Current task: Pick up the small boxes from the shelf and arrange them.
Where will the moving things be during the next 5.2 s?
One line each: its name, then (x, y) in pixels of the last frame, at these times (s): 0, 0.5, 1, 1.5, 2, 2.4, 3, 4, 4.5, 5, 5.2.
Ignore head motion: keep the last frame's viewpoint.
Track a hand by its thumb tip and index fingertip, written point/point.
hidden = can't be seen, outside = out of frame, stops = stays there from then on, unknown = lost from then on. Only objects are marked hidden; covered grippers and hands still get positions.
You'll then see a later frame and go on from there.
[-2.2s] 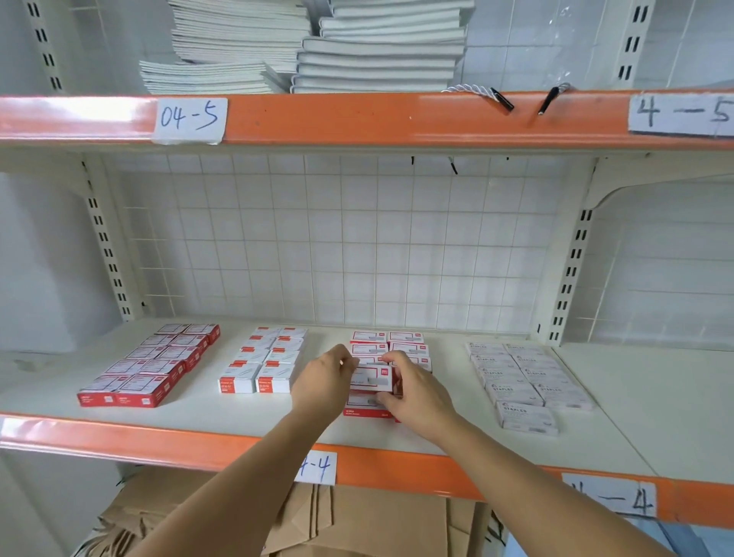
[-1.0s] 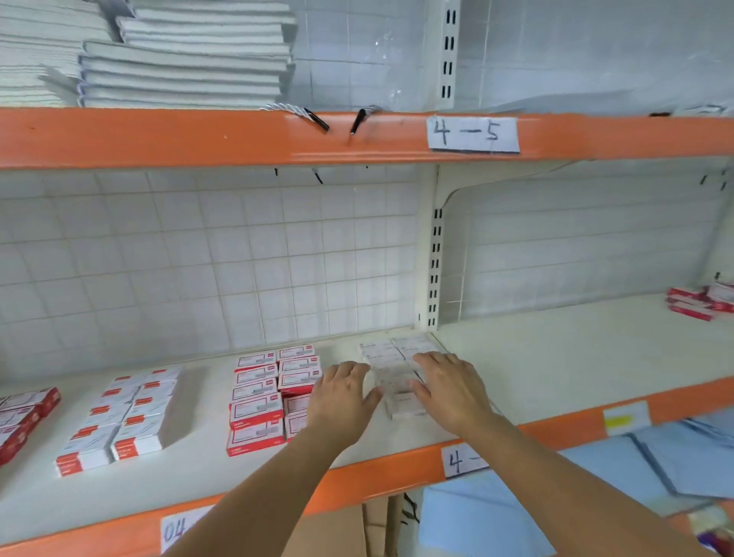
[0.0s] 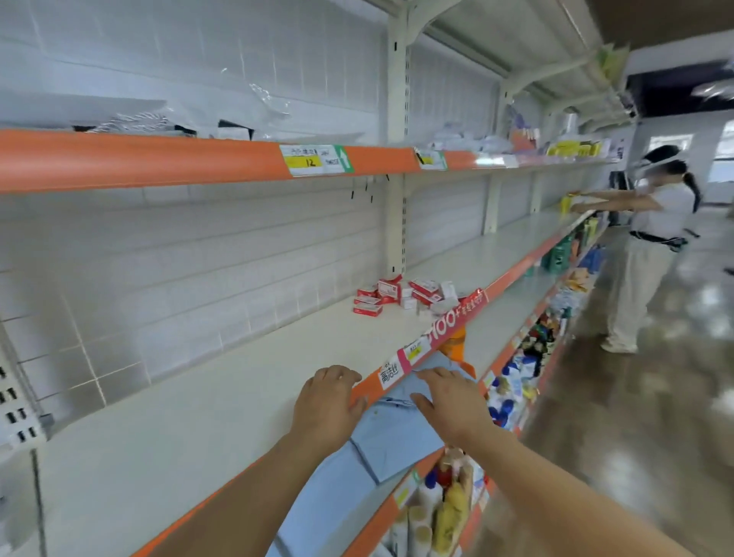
red and white staple box: (367, 309) (367, 309) (367, 309) (371, 311) (348, 323) (334, 334) (281, 362) outside outside outside outside
red and white staple box: (367, 301) (367, 301) (367, 301) (364, 299) (361, 309) (358, 317) (303, 347) outside outside outside outside
left hand: (365, 389)/(362, 368) (375, 328)/(370, 317) (383, 317)/(373, 301) (375, 311)/(368, 300) (346, 322)/(342, 312) (337, 333)/(330, 323) (283, 361)/(274, 349) outside outside outside outside
right hand: (410, 388)/(417, 370) (415, 327)/(416, 313) (395, 305)/(387, 295) (370, 309)/(361, 295) (362, 312)/(361, 306) (367, 318)/(357, 308) (313, 345)/(296, 340) outside outside outside outside

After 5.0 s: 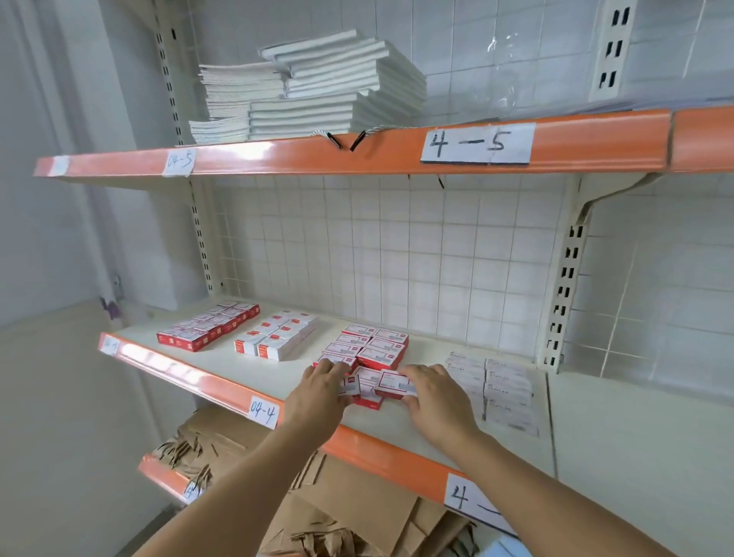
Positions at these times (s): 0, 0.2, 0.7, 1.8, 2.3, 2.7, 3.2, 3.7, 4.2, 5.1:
red and white staple box: (346, 385) (337, 379) (332, 374) (327, 375) stops
red and white staple box: (397, 384) (380, 379) (369, 371) stops
left hand: (352, 389)/(350, 360) (343, 380)/(345, 359) (339, 375)/(347, 356) (550, 450)/(553, 425) outside unknown
right hand: (404, 389)/(397, 360) (388, 384)/(382, 356) (378, 377)/(373, 358) (624, 478)/(639, 446) outside unknown

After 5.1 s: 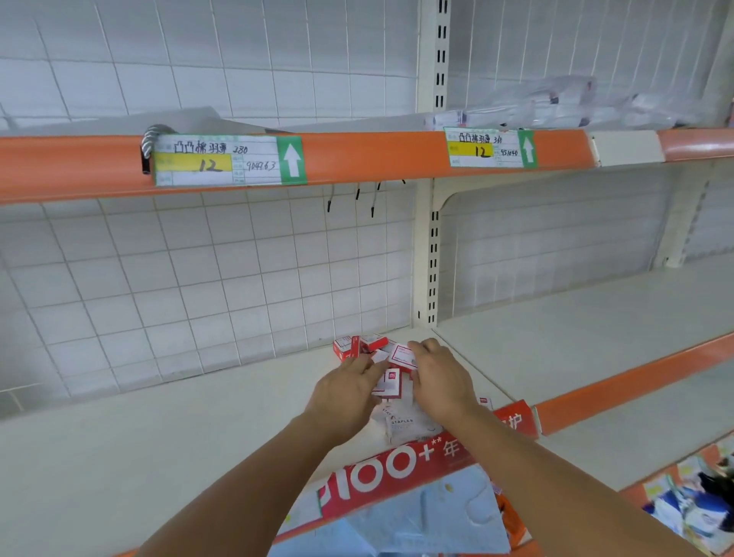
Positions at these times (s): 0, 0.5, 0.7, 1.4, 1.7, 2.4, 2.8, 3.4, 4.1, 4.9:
red and white staple box: (385, 382) (287, 426) (220, 460) outside hidden outside outside outside outside outside
red and white staple box: (404, 356) (326, 400) (268, 432) outside outside outside outside outside outside outside
left hand: (386, 387)/(389, 349) (283, 433)/(286, 396) (211, 471)/(216, 425) outside unknown
right hand: (413, 366)/(408, 337) (349, 407)/(327, 369) (295, 436)/(267, 398) outside outside outside outside outside outside outside

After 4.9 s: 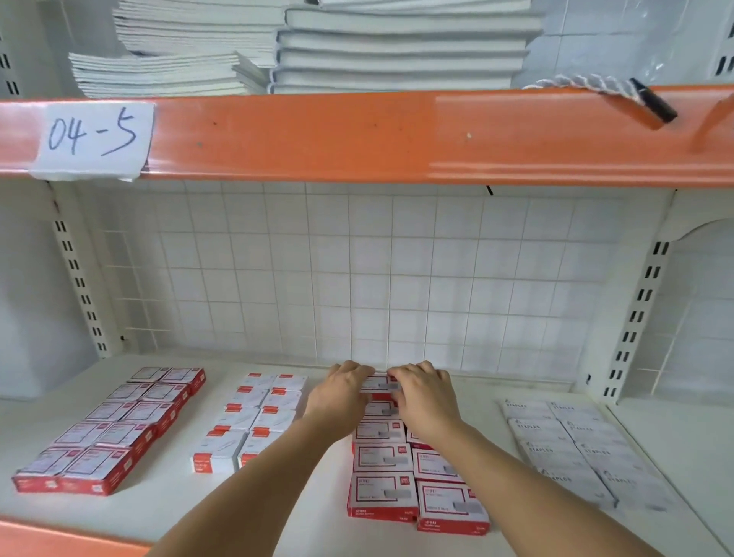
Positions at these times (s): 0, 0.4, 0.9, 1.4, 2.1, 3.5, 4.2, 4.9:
left hand: (366, 383)/(373, 358) (386, 381)/(382, 352) (538, 417)/(526, 389) outside outside outside outside outside
right hand: (389, 382)/(384, 365) (400, 383)/(401, 361) (579, 435)/(573, 405) outside outside outside outside outside

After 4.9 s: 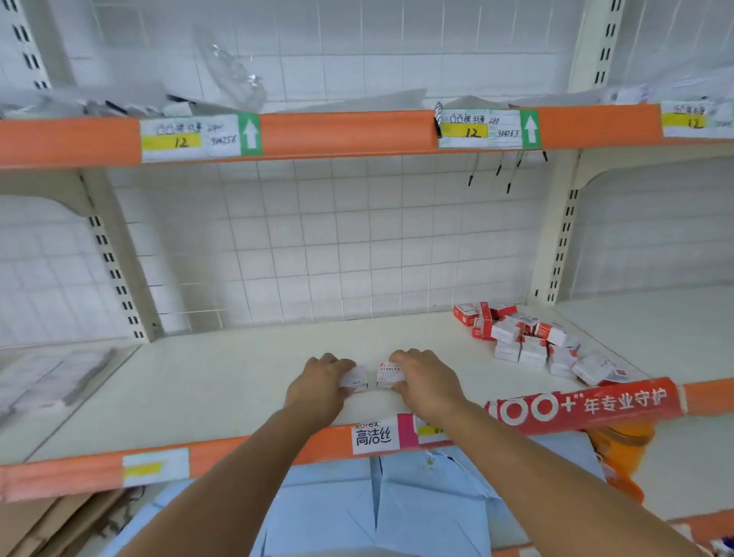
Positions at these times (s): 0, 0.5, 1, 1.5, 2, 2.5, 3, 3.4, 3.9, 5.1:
white staple box: (353, 378) (190, 419) (13, 450) outside outside outside outside outside (15, 347) (18, 354)
white staple box: (390, 373) (250, 397) (113, 421) (74, 413) (16, 419) (30, 419) (13, 417) (13, 417) (13, 417) hidden
left hand: (348, 380)/(354, 359) (196, 419)/(206, 391) (32, 450)/(50, 414) outside/(10, 388) outside outside outside outside/(15, 353) (24, 350)/(43, 331) (173, 375)/(197, 359)
right hand: (397, 376)/(390, 355) (256, 400)/(253, 375) (115, 422)/(119, 395) (66, 418)/(87, 391) (20, 419)/(30, 393) (41, 421)/(47, 400) (2, 413)/(17, 378) (32, 368)/(40, 349) (59, 344)/(68, 328) (203, 383)/(226, 359)

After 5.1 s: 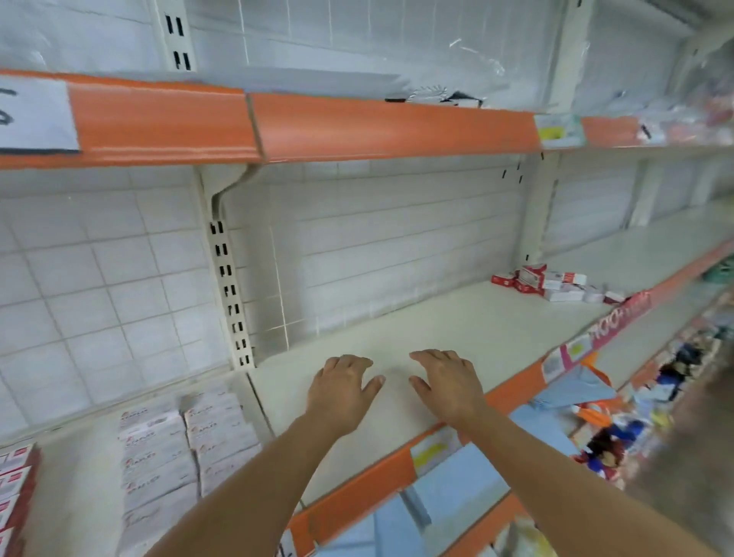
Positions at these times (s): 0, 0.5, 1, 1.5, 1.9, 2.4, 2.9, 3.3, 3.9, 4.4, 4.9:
red and white staple box: hidden hidden hidden hidden hidden hidden (615, 294) (614, 295) (615, 285) (583, 297) (556, 346)
white staple box: hidden hidden (615, 291) (615, 291) (604, 296) (605, 295) (621, 285) (614, 288) (619, 274) (591, 285) (554, 328)
left hand: (381, 372)/(372, 356) (548, 360)/(534, 344) (579, 317)/(569, 303) (593, 301)/(593, 284) (606, 296)/(592, 280) (603, 293)/(595, 281) (620, 295)/(607, 278) (618, 297)/(609, 273) (617, 286)/(605, 275) (584, 298)/(571, 282) (561, 351)/(541, 334)
right hand: (410, 370)/(408, 346) (580, 368)/(572, 341) (621, 328)/(615, 310) (635, 298)/(626, 284) (613, 296)/(596, 280) (618, 292)/(594, 279) (625, 281)/(618, 274) (617, 286)/(614, 281) (625, 275)/(619, 265) (605, 287)/(592, 271) (574, 328)/(553, 312)

